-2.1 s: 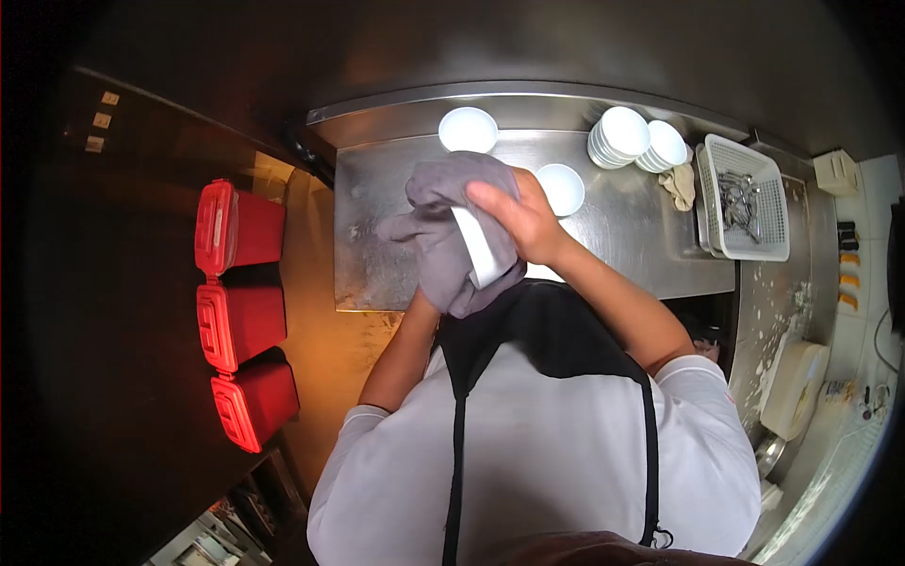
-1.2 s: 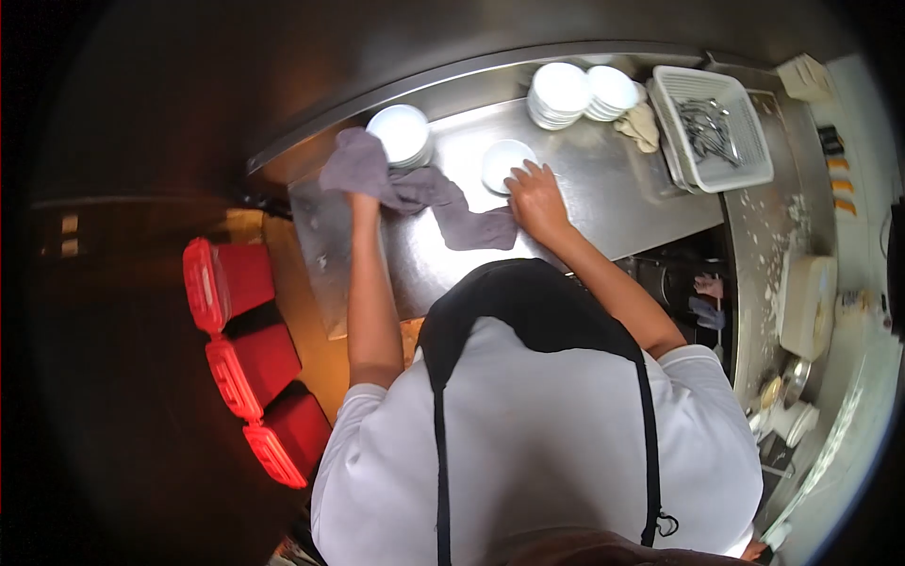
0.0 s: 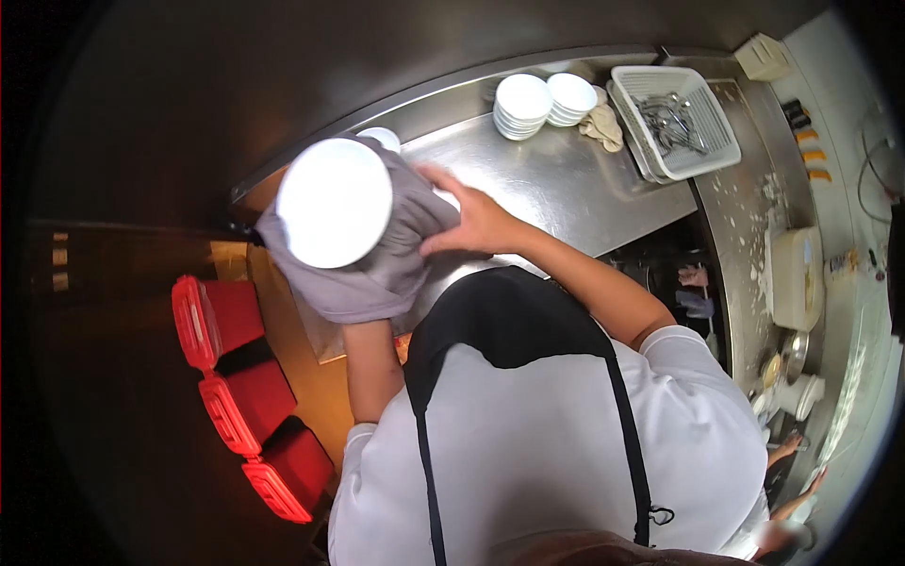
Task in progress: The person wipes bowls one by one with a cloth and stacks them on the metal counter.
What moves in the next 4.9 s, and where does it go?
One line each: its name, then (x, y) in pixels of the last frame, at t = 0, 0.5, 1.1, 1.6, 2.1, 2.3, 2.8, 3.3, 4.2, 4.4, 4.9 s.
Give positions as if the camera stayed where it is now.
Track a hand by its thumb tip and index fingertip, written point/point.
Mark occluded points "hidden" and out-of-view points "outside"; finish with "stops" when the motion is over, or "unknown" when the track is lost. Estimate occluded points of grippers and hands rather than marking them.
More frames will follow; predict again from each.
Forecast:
gray-purple cloth: (382, 262) (318, 248) (398, 250) (368, 242) (378, 223) (392, 207) (361, 226) (407, 240) (415, 274) (406, 268) (461, 234)
small white bowl: (334, 202) (280, 221) (332, 222) (408, 260) (350, 155) (364, 145) stops
small white bowl: (525, 98) (525, 98) (525, 98) (525, 98) (525, 98) (525, 98) (520, 97) (502, 94) (362, 210) (404, 204) (427, 232)
left hand: (311, 208)/(309, 174) (252, 249)/(265, 200) (359, 233)/(323, 201) (384, 230)/(369, 205) (336, 175)/(332, 176) (341, 161)/(338, 161) (299, 185)/(306, 174) (416, 208)/(403, 180) (338, 281)/(334, 217) (391, 263)/(373, 211) (442, 234)/(421, 223)
right hand: (428, 254)/(426, 194) (371, 243)/(344, 225) (432, 107)/(371, 133) (369, 211)/(354, 215) (435, 228)/(441, 225) (478, 183)/(477, 166) (527, 108)/(527, 106) (540, 111)/(527, 108) (503, 277)/(488, 254) (427, 238)/(424, 220) (518, 257)/(502, 196)

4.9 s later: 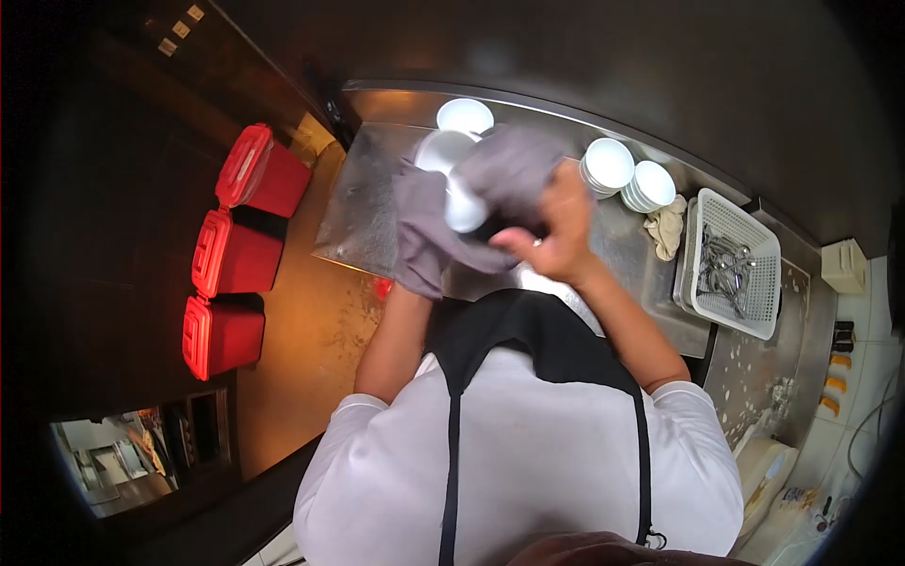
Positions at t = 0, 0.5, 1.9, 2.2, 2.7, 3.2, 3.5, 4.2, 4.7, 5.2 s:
gray-purple cloth: (474, 191) (472, 239) (489, 234) (477, 244) (486, 242) (499, 215) (479, 231) (451, 210) (463, 232) (489, 223)
small white bowl: (452, 177) (465, 190) (503, 168) (498, 174) (502, 167) (523, 152) stops
small white bowl: (608, 163) (608, 163) (596, 161) (596, 160) (596, 165) (551, 174) (497, 167) (464, 145) (487, 199) (487, 165)
left hand: (462, 189)/(455, 173) (475, 208)/(467, 202) (516, 219)/(506, 204) (489, 216)/(496, 214) (490, 207)/(501, 215) (499, 180)/(521, 168) (508, 198)/(467, 152) (484, 196)/(463, 156) (508, 203)/(496, 165) (522, 221)/(517, 175)
right hand: (500, 228)/(517, 175) (495, 221)/(482, 238) (591, 169)/(611, 138) (593, 168)/(609, 133) (595, 178)/(604, 138) (551, 212)/(550, 144) (517, 236)/(522, 179) (476, 189)/(478, 176) (509, 179)/(514, 159) (531, 236)/(532, 211)

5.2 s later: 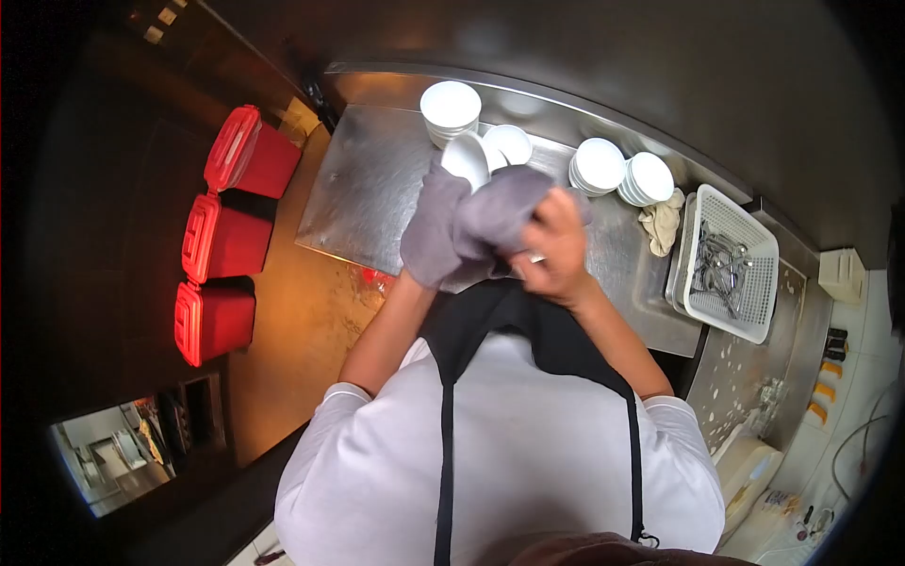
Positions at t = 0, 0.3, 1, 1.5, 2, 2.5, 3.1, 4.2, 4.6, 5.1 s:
gray-purple cloth: (467, 226) (475, 228) (487, 206) (491, 213) (483, 214) (497, 197) (410, 170) (549, 204) (499, 183) (476, 207)
small white bowl: (465, 163) (516, 210) (516, 141) stops
small white bowl: (600, 163) (600, 163) (600, 163) (600, 163) (604, 161) (609, 159) (339, 107) (467, 137) (477, 144) (487, 152)
left hand: (504, 222)/(500, 172) (505, 232)/(497, 189) (503, 187)/(496, 169) (499, 161)/(490, 159) (483, 161)/(485, 161) (482, 172)/(501, 158) (337, 156)/(349, 127) (444, 145)/(436, 116) (515, 170)/(516, 149) (479, 175)/(475, 154)
right hand: (512, 241)/(513, 216) (528, 182)/(511, 164) (519, 233)/(526, 228) (596, 190)/(598, 189) (596, 187)/(600, 189) (619, 178)/(613, 175) (518, 269)/(517, 253) (684, 164)/(649, 100) (531, 215)/(525, 168) (552, 185)/(539, 170)

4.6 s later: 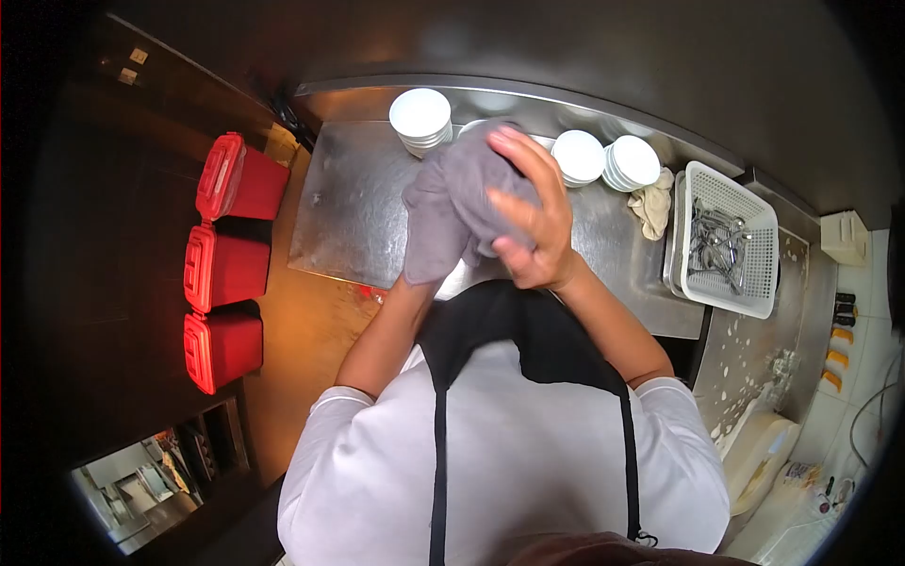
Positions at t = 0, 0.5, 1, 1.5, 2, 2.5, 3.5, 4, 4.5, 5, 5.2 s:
gray-purple cloth: (460, 198) (449, 219) (449, 204) (479, 209) (486, 214) (407, 199) (389, 250) (424, 265) (323, 231) (400, 262) (404, 248)
small white bowl: (438, 158) (451, 162) (476, 155) (481, 142) stops
small white bowl: (577, 154) (577, 154) (577, 154) (577, 154) (577, 154) (578, 154) (587, 145) (451, 204) (228, 192) (408, 186) (444, 178)
left hand: (479, 180)/(477, 157) (450, 185)/(444, 164) (467, 178)/(458, 169) (471, 170)/(460, 168) (466, 159)/(465, 157) (346, 201)/(361, 170) (416, 245)/(397, 202) (464, 225)/(448, 184) (293, 211)/(256, 191) (432, 229)/(405, 188) (450, 241)/(430, 197)
right hand: (492, 230)/(479, 182) (522, 188)/(508, 174) (495, 198)/(495, 193) (521, 252)/(515, 249) (536, 231)/(542, 224) (574, 179)/(580, 182) (615, 148)/(605, 144) (473, 248)/(466, 221) (499, 260)/(496, 244) (434, 223)/(410, 197) (445, 208)/(429, 193)

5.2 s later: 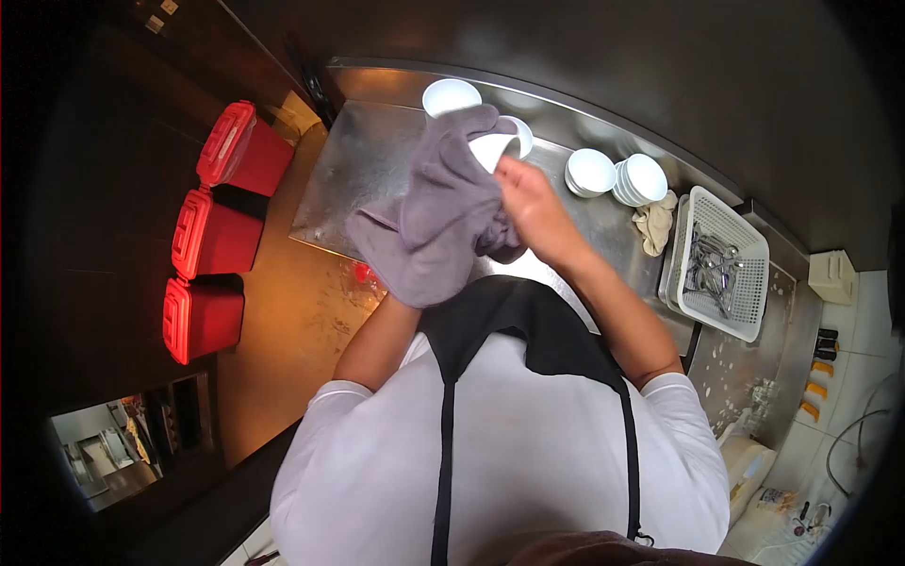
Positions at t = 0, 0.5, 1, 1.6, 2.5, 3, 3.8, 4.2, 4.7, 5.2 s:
gray-purple cloth: (438, 215) (459, 216) (477, 216) (468, 216) (504, 195) (509, 197) (419, 152) (461, 202) (492, 221) (499, 208)
small white bowl: (491, 153) (509, 144) (506, 156) (479, 177) (518, 132) stops
small white bowl: (591, 171) (591, 171) (591, 171) (591, 171) (595, 170) (602, 164) (371, 88) (421, 124) (472, 164) hidden
left hand: (482, 217)/(470, 171) (503, 212)/(505, 177) (527, 170)/(524, 136) (465, 192)/(461, 172) (498, 146)/(493, 145) (512, 164)/(510, 163) (401, 116)/(347, 80) (488, 165)/(473, 116) (498, 202)/(476, 149) (520, 199)/(512, 160)
right hand: (488, 180)/(472, 166) (507, 190)/(503, 165) (529, 237)/(550, 203) (526, 192)/(505, 185) (590, 195)/(588, 193) (610, 169)/(600, 166) (522, 250)/(522, 232) (498, 189)/(496, 149) (575, 142)/(532, 130) (524, 218)/(528, 172)

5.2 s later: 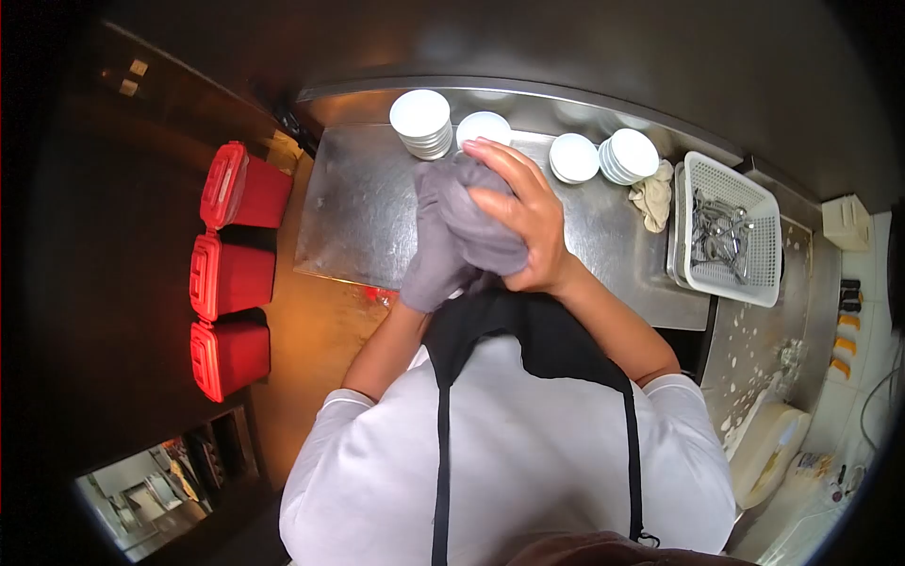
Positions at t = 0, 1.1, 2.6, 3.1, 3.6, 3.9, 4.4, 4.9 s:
gray-purple cloth: (460, 226) (492, 206) (424, 242) (379, 227) (437, 235) (415, 246) (480, 221) (462, 228)
small white bowl: (574, 157) (576, 157) (397, 178) (342, 188) (412, 175) (407, 194) (421, 183) hidden
left hand: (485, 211)/(473, 171) (481, 153)/(472, 157) (422, 200)/(380, 164) (382, 202)/(349, 171) (443, 227)/(425, 190) (426, 207)/(407, 163) (442, 189)/(429, 152) (471, 230)/(463, 204)
right hand: (482, 235)/(471, 191) (574, 188)/(573, 186) (474, 261)/(474, 219) (428, 236)/(412, 201) (440, 179)/(427, 166) (446, 199)/(428, 153) (523, 174)/(498, 137) (498, 190)/(473, 168)

